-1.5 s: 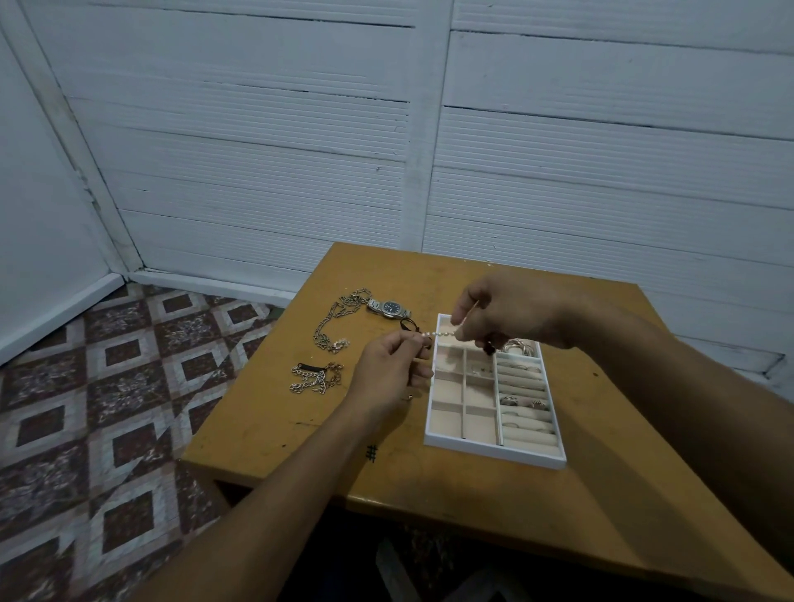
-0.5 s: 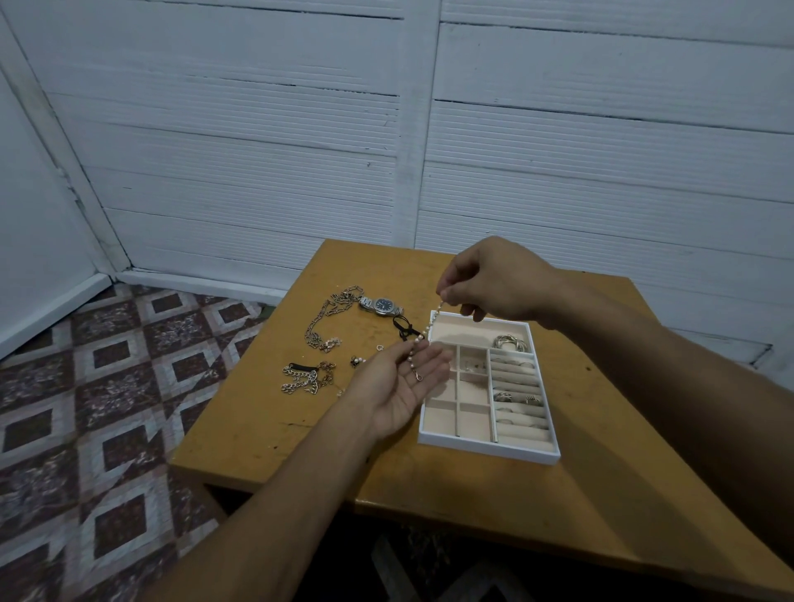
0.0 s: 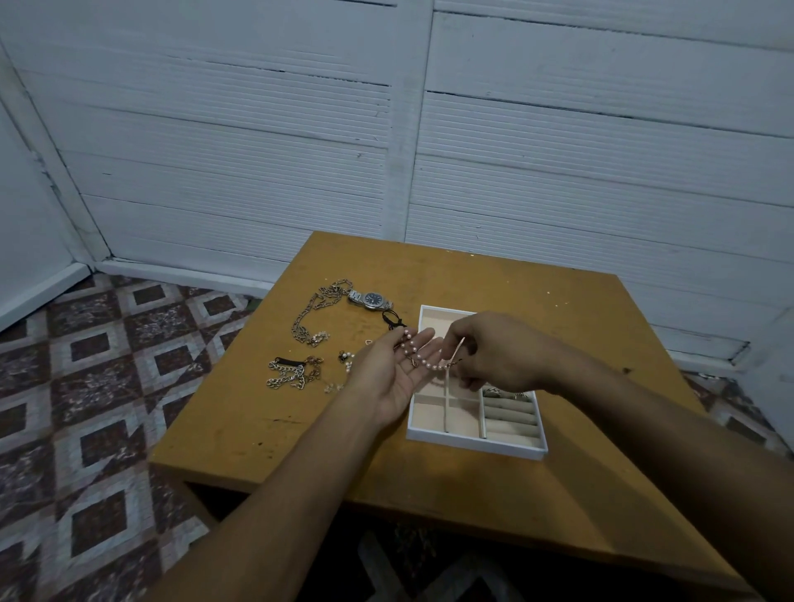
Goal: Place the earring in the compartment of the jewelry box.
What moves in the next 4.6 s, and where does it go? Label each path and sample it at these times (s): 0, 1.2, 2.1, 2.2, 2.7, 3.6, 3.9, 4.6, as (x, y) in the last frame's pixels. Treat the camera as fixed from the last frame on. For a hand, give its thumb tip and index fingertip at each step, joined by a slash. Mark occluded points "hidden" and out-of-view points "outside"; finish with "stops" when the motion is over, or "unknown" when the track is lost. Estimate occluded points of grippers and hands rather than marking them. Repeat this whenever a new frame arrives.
pearl strand drop earring: (424, 360) (429, 363) (431, 385) stops
pearl strand drop earring: (346, 360) (346, 360) (346, 360) (346, 360) (346, 360) (364, 350) (363, 335) (414, 370)
left hand: (410, 330)/(424, 334) (434, 351)/(440, 345) (414, 343)/(417, 337) (395, 345)/(399, 338) (322, 375)/(326, 360) (332, 347)/(339, 337) (341, 341)/(352, 337) (384, 321)/(419, 342)
right hand: (460, 362)/(446, 362) (436, 362)/(439, 353) (432, 375)/(431, 360) (419, 379)/(418, 364) (358, 356)/(353, 357) (367, 334)/(369, 337) (374, 319)/(374, 327) (422, 345)/(412, 341)

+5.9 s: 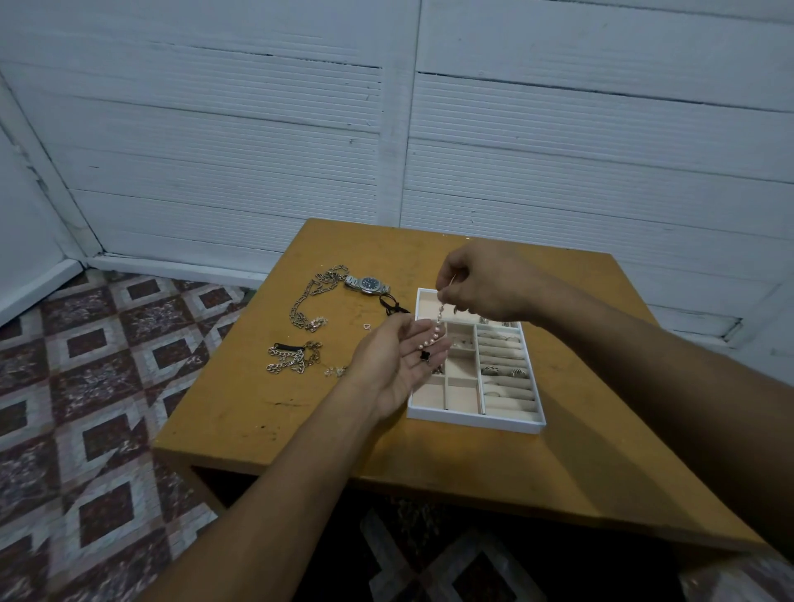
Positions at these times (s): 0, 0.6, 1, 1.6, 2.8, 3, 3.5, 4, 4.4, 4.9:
pearl strand drop earring: (435, 335) (423, 337) (423, 343) (430, 361) stops
chain bracelet with black bar: (289, 356) (289, 356) (289, 356) (289, 356) (289, 356) (289, 356) (289, 356) (283, 355) (301, 354) (297, 337)
left hand: (414, 318)/(436, 326) (395, 306)/(423, 320) (396, 307)/(419, 318) (391, 307)/(413, 317) (269, 312)/(285, 319) (257, 320)/(272, 326) (259, 334)/(269, 342) (260, 335)/(269, 344) (260, 334)/(271, 341) (263, 299)/(293, 310)
right hand: (438, 292)/(439, 294) (428, 325)/(429, 315) (439, 345)/(438, 329) (432, 334)/(429, 321) (332, 338)/(325, 340) (309, 333)/(307, 331) (274, 363)/(291, 355) (291, 341)/(295, 347) (300, 318)/(301, 325) (309, 297)/(302, 297)

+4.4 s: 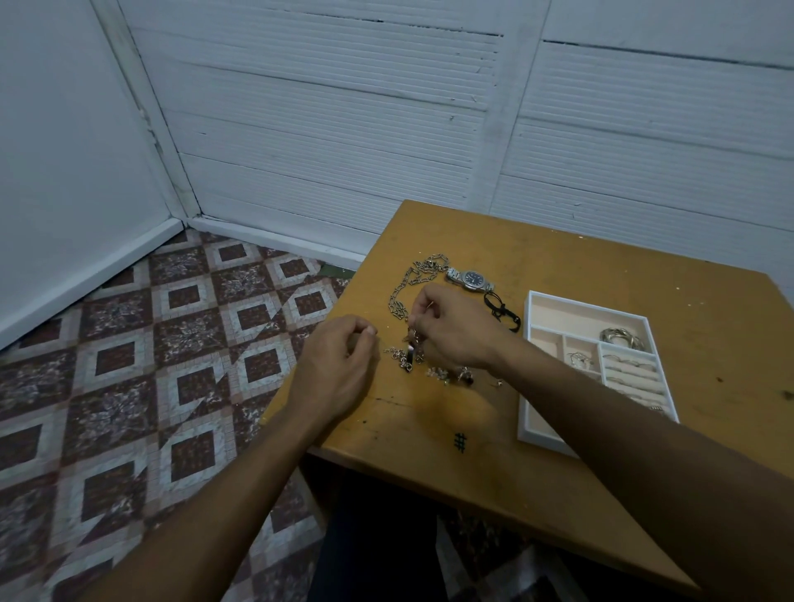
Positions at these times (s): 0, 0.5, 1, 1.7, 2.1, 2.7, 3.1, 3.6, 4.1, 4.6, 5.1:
chain bracelet with black bar: (408, 351) (413, 335) (443, 344) (439, 293) (469, 269) (476, 309) (506, 346) (555, 381) (552, 406) (535, 396) (536, 403)
left hand: (368, 324)/(376, 331) (378, 288)/(405, 303) (406, 290)/(437, 313) (413, 283)/(469, 317) (452, 302)/(511, 334) (450, 266)/(494, 274) (494, 281)/(531, 296) (550, 328)/(589, 346) (548, 347)/(586, 365) (528, 343)/(572, 367) (527, 335)/(560, 356)
right hand: (411, 312)/(411, 319) (430, 293)/(422, 292) (456, 300)/(452, 300) (455, 214)/(446, 215) (496, 186)/(487, 179) (551, 301)/(536, 297) (549, 341)/(547, 343) (541, 328)/(545, 331) (538, 347)/(547, 348) (557, 343)/(558, 345) (572, 344)/(571, 348)

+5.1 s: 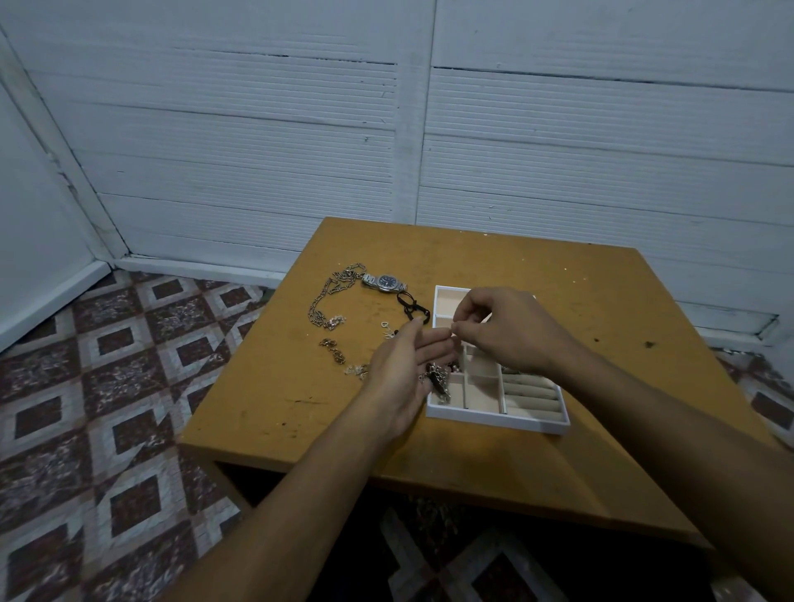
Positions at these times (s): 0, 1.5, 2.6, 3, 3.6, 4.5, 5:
chain bracelet with black bar: (437, 381) (451, 395) stops
heart drop earring with black stone: (378, 367) (378, 367) (381, 346) (388, 343) (399, 329) (450, 330) (489, 330)
left hand: (419, 322)/(452, 336) (346, 363)/(348, 358) (356, 328)/(363, 316) (365, 310)/(399, 314) (370, 316)/(405, 329) (421, 300)/(462, 331) (462, 300)/(497, 331)
right hand: (456, 324)/(455, 327) (379, 357)/(385, 351) (378, 336)/(377, 342) (388, 330)/(389, 332) (399, 315)/(397, 315) (449, 302)/(451, 305) (491, 305)/(493, 309)

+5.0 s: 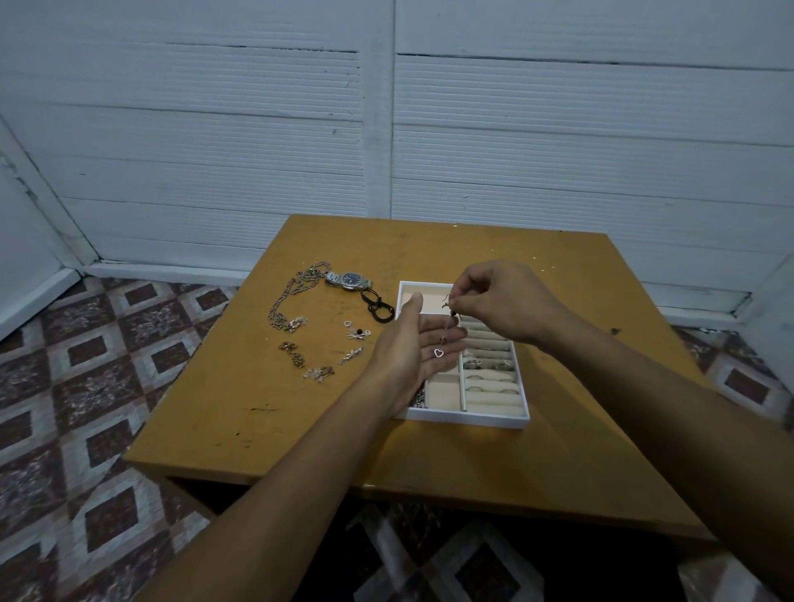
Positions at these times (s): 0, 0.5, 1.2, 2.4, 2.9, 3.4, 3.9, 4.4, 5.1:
heart drop earring with black stone: (445, 326) (452, 325) (448, 333) hidden hidden hidden (445, 357) stops
thin silver chain earring: (351, 354) (351, 354) (351, 354) (351, 354) (351, 354) (355, 340) (359, 325) (357, 310) (353, 296)
left hand: (419, 297)/(457, 327) (425, 298)/(457, 324) (424, 299)/(452, 330) (317, 325)/(329, 335) (328, 345)/(333, 342) (335, 342)/(340, 327) (319, 305)/(347, 307) (324, 298)/(368, 313) (333, 314)/(376, 330)
right hand: (448, 301)/(450, 304) (452, 311)/(452, 314) (449, 319)/(452, 325) (364, 337)/(357, 335) (350, 345)/(357, 342) (360, 322)/(362, 329) (355, 304)/(358, 312) (356, 274)/(353, 282) (360, 257)/(348, 258)

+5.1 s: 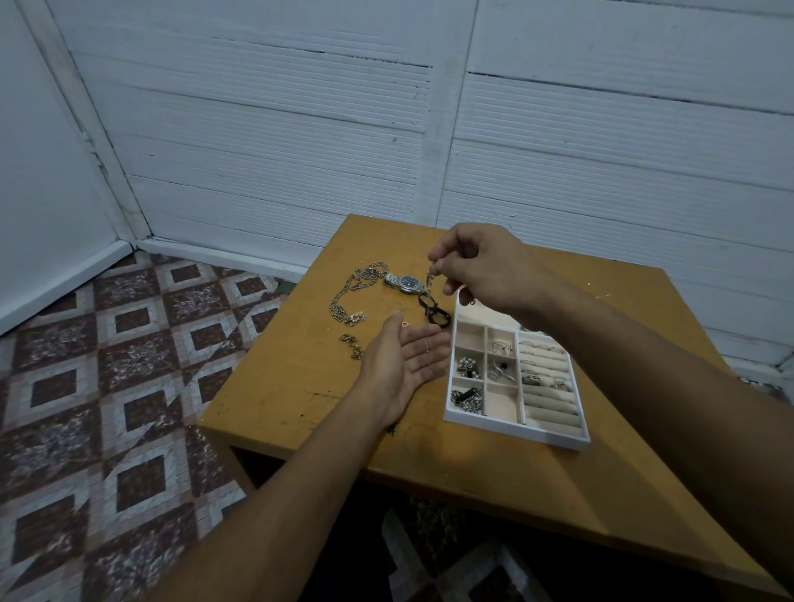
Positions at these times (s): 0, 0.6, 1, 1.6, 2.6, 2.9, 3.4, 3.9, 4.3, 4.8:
thin silver chain earring: (429, 298) (430, 325) (443, 341) (455, 346) (482, 358) (486, 370) (504, 385) (515, 409) stops
left hand: (401, 312)/(439, 334) (400, 316)/(436, 331) (418, 315)/(453, 331) (421, 322)/(455, 335) (466, 322)/(496, 341) (476, 329)/(502, 352) (500, 338)/(522, 366) (508, 340)/(534, 371) (500, 340)/(521, 360) (438, 332)/(457, 346)
right hand: (444, 262)/(433, 261) (439, 293)/(432, 291) (456, 326)/(449, 324) (483, 330)/(478, 332) (529, 325)/(518, 322) (530, 336)/(520, 335) (547, 361)/(534, 359) (540, 373)/(530, 373) (534, 376)/(524, 375) (488, 365)/(479, 361)

